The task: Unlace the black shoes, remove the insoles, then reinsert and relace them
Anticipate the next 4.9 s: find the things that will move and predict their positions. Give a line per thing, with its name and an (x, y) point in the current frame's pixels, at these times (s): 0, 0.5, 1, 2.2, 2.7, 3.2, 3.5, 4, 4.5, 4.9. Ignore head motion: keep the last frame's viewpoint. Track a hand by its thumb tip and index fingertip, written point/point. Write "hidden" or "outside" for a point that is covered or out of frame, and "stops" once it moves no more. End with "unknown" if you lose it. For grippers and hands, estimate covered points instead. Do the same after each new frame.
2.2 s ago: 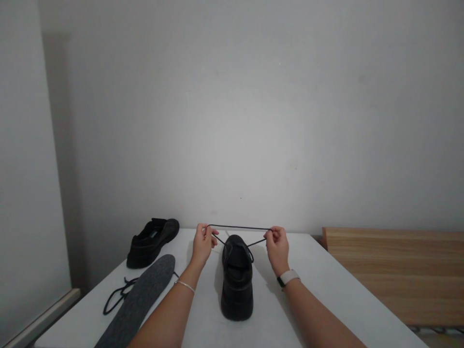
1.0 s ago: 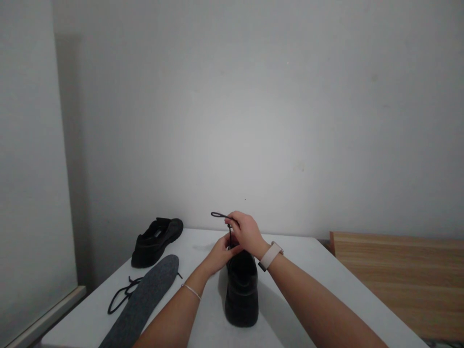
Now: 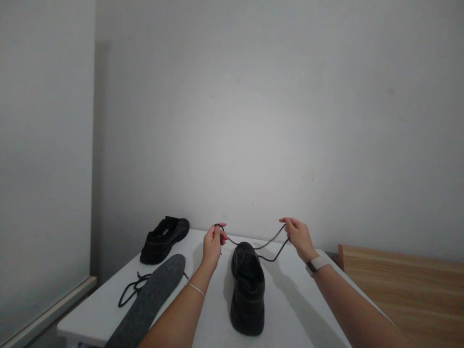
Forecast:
black shoelace: (257, 248) (253, 240) (219, 230) (193, 277) (190, 277) (185, 278) (181, 278) (181, 281) (183, 287) (183, 287)
grey insole: hidden hidden hidden hidden hidden hidden (243, 252) (227, 257) (179, 281) (166, 299)
left hand: (221, 225)/(226, 226) (241, 230)/(245, 227) (213, 216)/(213, 223) (192, 272)/(191, 277) (193, 271)/(191, 277) (192, 272)/(191, 277) (191, 272)/(190, 277) (195, 271)/(191, 275) (160, 245)/(171, 241) (194, 285)/(203, 266)
right hand: (285, 217)/(280, 220) (252, 213)/(248, 216) (241, 233)/(238, 227) (251, 292)/(248, 294) (248, 278)/(245, 277) (250, 270)/(247, 270) (254, 248)/(245, 251) (236, 214)/(224, 212) (144, 312)/(139, 310) outside/(148, 338)

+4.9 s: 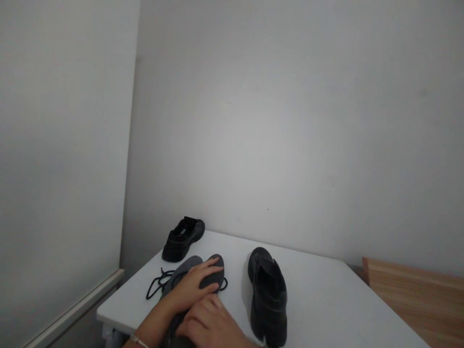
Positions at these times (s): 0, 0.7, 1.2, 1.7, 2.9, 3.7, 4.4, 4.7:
black shoe: (268, 295) (254, 277) (215, 244) (212, 243) (214, 247) stops
grey insole: (198, 295) (196, 313) (209, 302) stops
left hand: (216, 285)/(223, 268) (220, 291)/(227, 277) (215, 285)/(223, 284) (212, 280)/(216, 283) unknown
right hand: outside/(178, 332) (250, 271)/(255, 277) (204, 244)/(207, 245) (196, 248)/(200, 246) (266, 268)/(257, 256) (262, 268)/(256, 262) stops

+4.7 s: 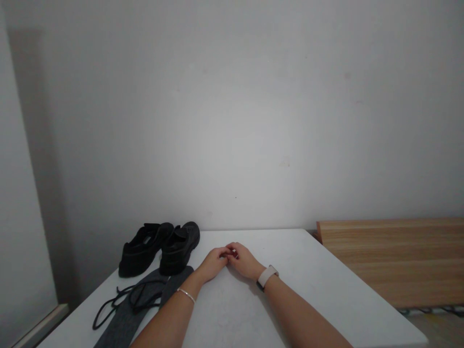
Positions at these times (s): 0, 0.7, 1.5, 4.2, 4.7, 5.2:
left hand: (229, 260)/(238, 255) (232, 257)/(236, 259) (232, 258)/(237, 257) outside/(274, 302) (259, 339)/(259, 317) (251, 332)/(252, 309)
right hand: (231, 256)/(224, 252) (234, 260)/(231, 232) (234, 261)/(231, 231) (173, 308)/(167, 294) unknown

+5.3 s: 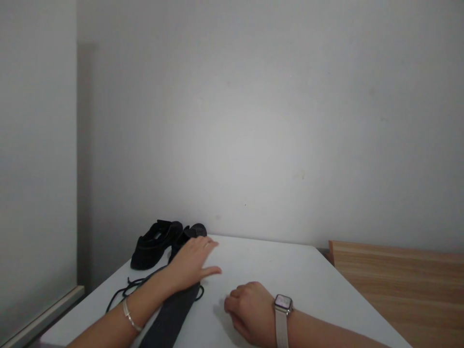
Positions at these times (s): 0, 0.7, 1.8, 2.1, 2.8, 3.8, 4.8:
black shoe: (188, 239) (208, 234) (247, 286) (248, 287) (246, 300) stops
grey insole: (173, 314) (173, 314) (173, 314) (173, 314) (182, 297) (230, 305) (281, 289)
left hand: (217, 274)/(219, 251) (208, 251)/(204, 249) (273, 344)/(262, 333) outside/(259, 302) (162, 334)/(206, 294) (221, 319)/(192, 251) (236, 269)/(237, 257)
right hand: (231, 316)/(230, 316) (246, 294)/(241, 294) (248, 250)/(245, 249) (249, 250)/(246, 247) (252, 282)/(244, 287) (250, 321)/(253, 318) (290, 288)/(294, 301)

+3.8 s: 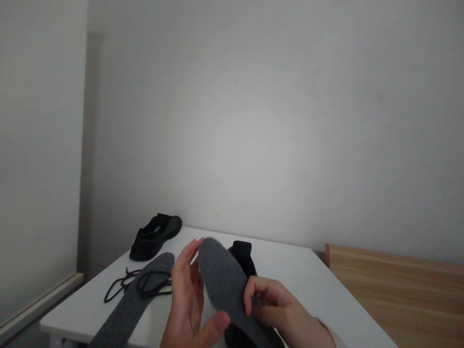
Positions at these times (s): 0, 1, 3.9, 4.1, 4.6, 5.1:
black shoe: (246, 274) (243, 298) (246, 301) (244, 294) (240, 292) (237, 290)
grey insole: (233, 295) (281, 285) hidden hidden hidden hidden
left hand: (220, 310)/(194, 244) (233, 265)/(235, 254) (228, 270)/(235, 252) (230, 268)/(235, 252) (232, 261)/(238, 256) (232, 260)/(237, 259)
right hand: (248, 314)/(250, 312) (287, 286)/(290, 298) (232, 291)/(233, 284) (243, 239)/(244, 244) (248, 255)/(248, 252) (243, 258)/(244, 258)

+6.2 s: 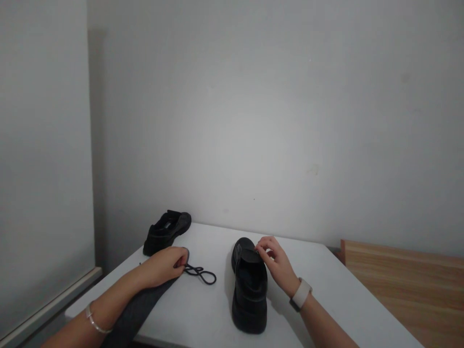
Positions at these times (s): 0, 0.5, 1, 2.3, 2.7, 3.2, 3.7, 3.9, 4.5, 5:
black shoelace: (194, 272) (223, 255) (229, 246) (238, 244) stops
left hand: (184, 266)/(183, 268) (227, 232)/(225, 235) (215, 229)/(210, 234) (219, 225)/(228, 234) (220, 236)/(224, 234) (233, 239)/(238, 239) (238, 244)/(242, 242) (238, 249)/(240, 242) (239, 249)/(237, 247) (240, 249)/(239, 247)
right hand: (259, 246)/(257, 251) (231, 245)/(235, 234) (264, 235)/(261, 235) (279, 236)/(273, 242) (270, 248)/(270, 248) (261, 253)/(262, 252) stops

